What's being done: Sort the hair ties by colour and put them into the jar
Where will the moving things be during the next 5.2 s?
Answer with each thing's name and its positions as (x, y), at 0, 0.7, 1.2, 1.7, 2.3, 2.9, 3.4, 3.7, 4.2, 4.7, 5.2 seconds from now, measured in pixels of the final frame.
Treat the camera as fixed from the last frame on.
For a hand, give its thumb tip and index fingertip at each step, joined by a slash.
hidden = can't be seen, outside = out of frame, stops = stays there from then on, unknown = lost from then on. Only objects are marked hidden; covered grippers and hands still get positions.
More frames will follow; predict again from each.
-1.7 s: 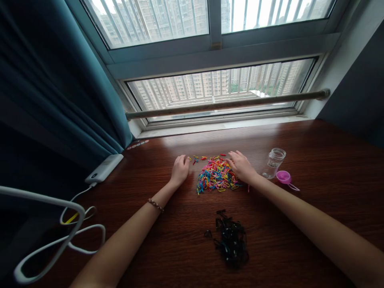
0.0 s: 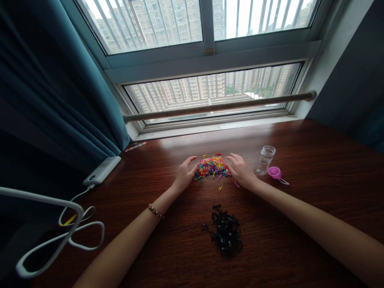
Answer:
clear plastic jar: (265, 160) (265, 160) (268, 173) (272, 187) (274, 189) stops
small bunch of black hair ties: hidden hidden hidden hidden hidden hidden (222, 221) (225, 221) (226, 194) (223, 196) (222, 201)
left hand: (199, 165)/(198, 158) (204, 200)/(211, 195) (205, 202)/(212, 198) (206, 204)/(213, 200) (208, 206)/(213, 202) (224, 267)/(222, 243) (222, 237)/(227, 227) (222, 228)/(226, 223) (227, 192)/(232, 193) (225, 201)/(224, 197) (226, 205)/(229, 200)
right hand: (226, 164)/(225, 157) (260, 165)/(283, 145) (264, 181)/(279, 159) (267, 196)/(282, 172) (280, 200)/(308, 177) (228, 259)/(228, 247) (230, 236)/(225, 235) (230, 226)/(227, 225) (228, 193)/(225, 189) (229, 198)/(224, 196) (227, 205)/(224, 207)

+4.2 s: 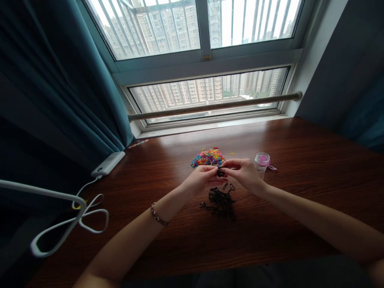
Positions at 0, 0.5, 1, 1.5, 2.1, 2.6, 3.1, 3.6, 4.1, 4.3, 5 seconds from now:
small bunch of black hair ties: (220, 171) (218, 174) (217, 179) (223, 178) (219, 173) (219, 178) (220, 178) (223, 174) (217, 171) (218, 171) (217, 174)
left hand: (220, 169)/(225, 172) (220, 178)/(219, 176) (220, 181)/(223, 178) (221, 180)/(222, 177) (218, 176)/(216, 173) (221, 180)/(221, 176) (221, 175)/(226, 175) (223, 177)/(224, 172) (218, 174)/(217, 170) stops
right hand: (221, 169)/(220, 167) (222, 174)/(218, 173) (221, 181)/(219, 184) (223, 179)/(223, 181) (223, 176)/(220, 173) (222, 178)/(220, 179) (221, 178)/(223, 179) (223, 176)/(228, 182) (222, 183)/(213, 181) (221, 181)/(213, 181) (223, 176)/(223, 181)

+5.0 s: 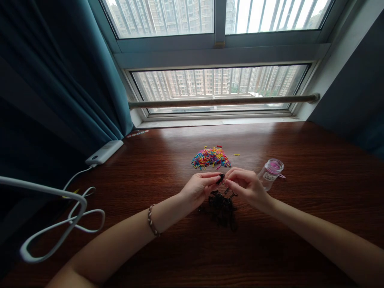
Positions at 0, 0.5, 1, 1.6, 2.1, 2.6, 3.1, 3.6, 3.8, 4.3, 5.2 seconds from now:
small bunch of black hair ties: (221, 178) (220, 183) (225, 182) (222, 184) (270, 148) (274, 159) (268, 165) (263, 185) stops
left hand: (221, 179)/(221, 174) (223, 181)/(226, 179) (223, 184)/(223, 176) (223, 186)/(223, 175) (219, 177)/(221, 170) (221, 178)/(222, 177) (221, 178)/(222, 178) (221, 179)/(223, 178) (221, 179)/(222, 179) (233, 184)/(229, 181) (225, 192)/(225, 193)
right hand: (228, 183)/(228, 188) (226, 187)/(224, 186) (224, 185)/(221, 176) (229, 191)/(223, 191) (279, 147)/(275, 146) (282, 159)/(283, 164) (277, 161)/(275, 164) (278, 156)/(277, 161) (280, 154)/(273, 157) (245, 197)/(244, 202) (239, 207)/(231, 204)

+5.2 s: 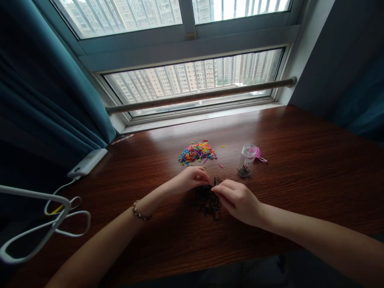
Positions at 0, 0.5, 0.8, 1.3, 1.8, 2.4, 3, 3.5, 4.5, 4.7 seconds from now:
small bunch of black hair ties: hidden (204, 191) (207, 189) (207, 187) (212, 187) (211, 187) (211, 187) (210, 185) (207, 168) (218, 148)
left hand: (209, 184)/(209, 185) (204, 198)/(203, 189) (202, 192)/(204, 191) (211, 189)/(212, 187) (210, 192)/(213, 185) (209, 186)/(209, 186) (213, 189)/(212, 189) (211, 189)/(213, 183) (203, 168)/(203, 166) (217, 150)/(216, 145)
right hand: (220, 196)/(212, 194) (213, 201)/(205, 191) (215, 194)/(208, 191) (212, 195)/(206, 187) (216, 189)/(214, 190) (216, 188)/(214, 184) (213, 190)/(211, 189) (214, 187)/(209, 186) (212, 191)/(211, 192) (211, 195)/(209, 196)

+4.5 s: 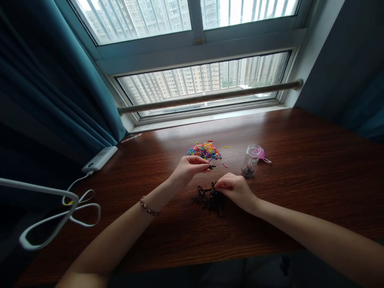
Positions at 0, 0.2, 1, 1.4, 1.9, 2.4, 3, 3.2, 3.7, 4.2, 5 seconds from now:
small bunch of black hair ties: (212, 166) (223, 147) (252, 140) (252, 145) (250, 170) hidden hidden hidden hidden hidden hidden
small bunch of black hair ties: hidden hidden hidden hidden hidden hidden (214, 184) (215, 184) (217, 183) (218, 176) (218, 179)
left hand: (209, 166)/(208, 164) (223, 148)/(222, 144) (255, 148)/(260, 147) (254, 148)/(260, 145) (254, 145)/(261, 143) (221, 158)/(223, 156) (213, 191)/(215, 183) (213, 189)/(214, 186) (216, 186)/(218, 182) (218, 183)/(217, 176) (216, 182)/(216, 177)
right hand: (217, 188)/(215, 189) (216, 192)/(214, 194) (215, 194)/(214, 195) (216, 193)/(214, 196) (216, 194)/(214, 196) (219, 192)/(216, 194) (218, 186)/(215, 187) (217, 187)/(214, 188) (219, 186)/(218, 186) (222, 180)/(217, 183) (220, 184)/(215, 178)

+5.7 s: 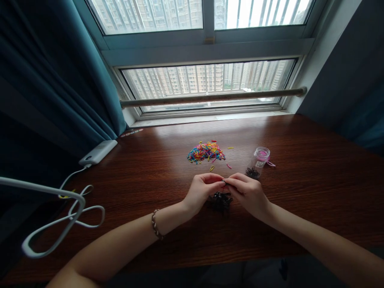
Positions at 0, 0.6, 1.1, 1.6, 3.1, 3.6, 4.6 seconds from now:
small bunch of black hair ties: (224, 181) (223, 182) (269, 139) (260, 148) (252, 172) hidden hidden
left hand: (226, 184)/(225, 181) (223, 184)/(221, 182) (219, 177)/(219, 177) (221, 179)/(220, 179) (200, 199)/(205, 201) (212, 189)/(214, 189) (197, 198)/(202, 197)
right hand: (229, 186)/(220, 182) (227, 183)/(222, 185) (269, 138)/(268, 136) (263, 148)/(262, 147) (223, 193)/(221, 195) (225, 190)/(223, 192) (225, 190)/(223, 191)

